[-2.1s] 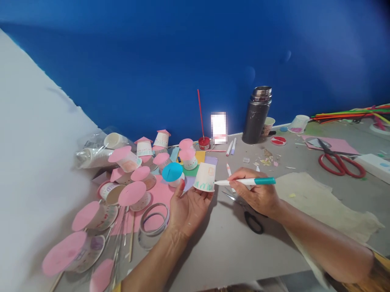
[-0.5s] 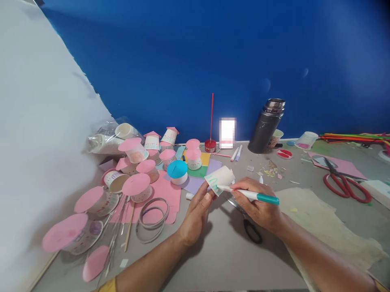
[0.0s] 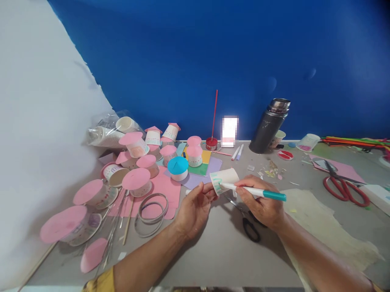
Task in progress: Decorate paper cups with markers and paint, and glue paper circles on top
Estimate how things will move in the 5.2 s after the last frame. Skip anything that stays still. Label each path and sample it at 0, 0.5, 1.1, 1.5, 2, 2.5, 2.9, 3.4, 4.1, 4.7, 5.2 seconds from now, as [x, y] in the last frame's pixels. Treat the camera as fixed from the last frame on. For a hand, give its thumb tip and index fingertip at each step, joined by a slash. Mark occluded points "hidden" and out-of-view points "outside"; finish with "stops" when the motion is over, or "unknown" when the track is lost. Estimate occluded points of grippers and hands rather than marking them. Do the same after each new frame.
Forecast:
white decorated paper cup: [224, 180] [225, 188] [221, 185] [224, 191] [225, 190] [225, 178] [226, 181] [226, 185] [223, 177] [214, 170] [230, 182]
white and teal marker: [253, 191] [248, 197] [254, 195] [258, 183] [257, 177] [271, 174] [264, 188] [259, 186] [256, 167] [239, 184] [239, 184]
left hand: [205, 180]/[221, 183] [215, 188]/[216, 189] [212, 186]/[215, 190] [220, 191]/[221, 194] [225, 194]/[224, 207] [220, 192]/[221, 204] [216, 196]/[216, 208] [217, 199]/[218, 204] [215, 190]/[216, 202] [212, 183]/[209, 186] [222, 193]/[222, 197]
right hand: [238, 187]/[235, 189] [236, 192]/[232, 196] [239, 188]/[236, 195] [246, 177]/[243, 181] [242, 174]/[240, 178] [258, 169]/[253, 175] [249, 182]/[245, 186] [247, 180]/[243, 186] [251, 168]/[245, 162] [247, 176]/[238, 172] [253, 164]/[251, 169]

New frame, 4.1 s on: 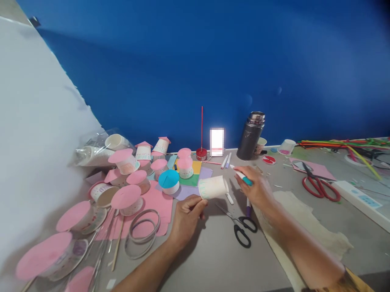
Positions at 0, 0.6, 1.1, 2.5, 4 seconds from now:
white decorated paper cup: [213, 187] [203, 182] [218, 191] [192, 180] [196, 161]
white and teal marker: [241, 175] [228, 193] stops
long red paintbrush: [202, 128] [202, 128] [202, 128] [217, 136] [282, 167]
left hand: [205, 200]/[207, 212] [201, 194]/[200, 197] [211, 203]/[212, 207] [189, 187]/[190, 191] [193, 178]/[197, 185]
right hand: [238, 176]/[232, 171] [236, 183]/[228, 180] [240, 172]/[239, 176] [205, 139]/[208, 137] [241, 165]/[234, 166]

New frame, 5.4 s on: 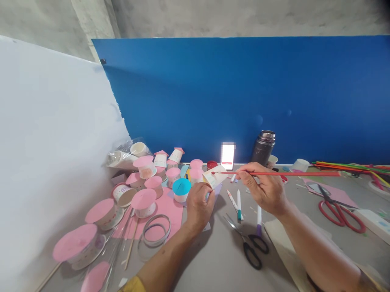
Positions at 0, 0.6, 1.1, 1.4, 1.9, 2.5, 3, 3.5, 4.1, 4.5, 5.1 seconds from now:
white decorated paper cup: [214, 176] [214, 176] [213, 177] [213, 177] [214, 177] [213, 175] [212, 174] [210, 173] [208, 174] stops
long red paintbrush: [275, 174] [279, 173] [273, 174] [268, 174] [275, 173] [274, 174] [280, 173] [275, 171] [277, 168] stops
left hand: [211, 191]/[214, 197] [211, 190]/[210, 196] [214, 189]/[211, 194] [213, 188]/[210, 194] [212, 184]/[207, 189] [206, 184]/[206, 185] [205, 185]/[204, 185] [204, 185]/[202, 185] [204, 186]/[202, 186] stops

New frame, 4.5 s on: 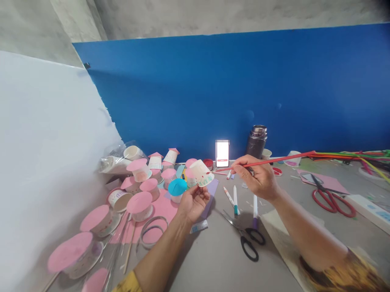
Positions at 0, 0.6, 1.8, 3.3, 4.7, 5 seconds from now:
long red paintbrush: [266, 161] [267, 160] [271, 160] [270, 159] [260, 164] [258, 165]

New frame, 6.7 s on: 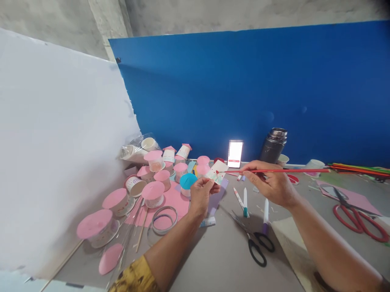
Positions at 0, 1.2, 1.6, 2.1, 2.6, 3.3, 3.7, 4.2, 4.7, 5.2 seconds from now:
white decorated paper cup: [217, 172] [219, 170] [219, 171] [221, 172] [223, 173] stops
long red paintbrush: [274, 171] [285, 170] [296, 169] [293, 170] [296, 169] [300, 167] [302, 165] [304, 164] [298, 169] [291, 167]
left hand: [217, 178]/[212, 184] [216, 185]/[217, 188] [216, 185]/[216, 190] [216, 186]/[217, 191] [216, 187]/[219, 193] stops
right hand: [244, 171]/[241, 175] [251, 171]/[247, 175] [257, 169]/[253, 172] [254, 170]/[251, 173] [256, 169]/[252, 172] [259, 168]/[255, 172] [262, 166]/[258, 170] [264, 165]/[260, 170] [260, 169]/[255, 173] [259, 168]/[256, 174]

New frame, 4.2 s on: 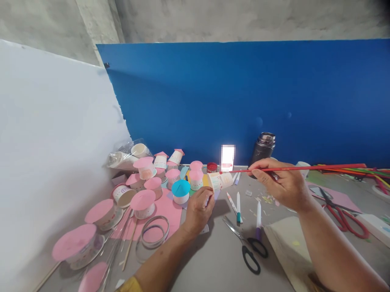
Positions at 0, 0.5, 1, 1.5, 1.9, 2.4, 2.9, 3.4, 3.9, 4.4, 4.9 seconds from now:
white decorated paper cup: [220, 182] [218, 180] [218, 181] [216, 177] [214, 178] [206, 180] [203, 180] [210, 179] [219, 197] [215, 197] [215, 197]
long red paintbrush: [289, 169] [284, 173] [278, 172] [312, 161] [292, 161] [227, 142] [216, 145] stops
left hand: [211, 194]/[215, 199] [210, 194]/[214, 200] [210, 194]/[214, 199] [210, 187]/[207, 191] [207, 189]/[205, 189] [204, 190]/[202, 187] [204, 190]/[200, 188] [204, 189]/[203, 188] [209, 192]/[210, 194] [206, 193]/[204, 199] [212, 204]/[207, 200]
right hand: [253, 170]/[250, 175] [250, 174]/[246, 178] [249, 174]/[246, 179] [270, 159]/[264, 162] [260, 157]/[256, 158] [222, 148]/[224, 152] [214, 154]/[217, 151] [235, 171]/[237, 177] [266, 192]/[264, 198] [263, 196]/[262, 201] [261, 197]/[260, 202]

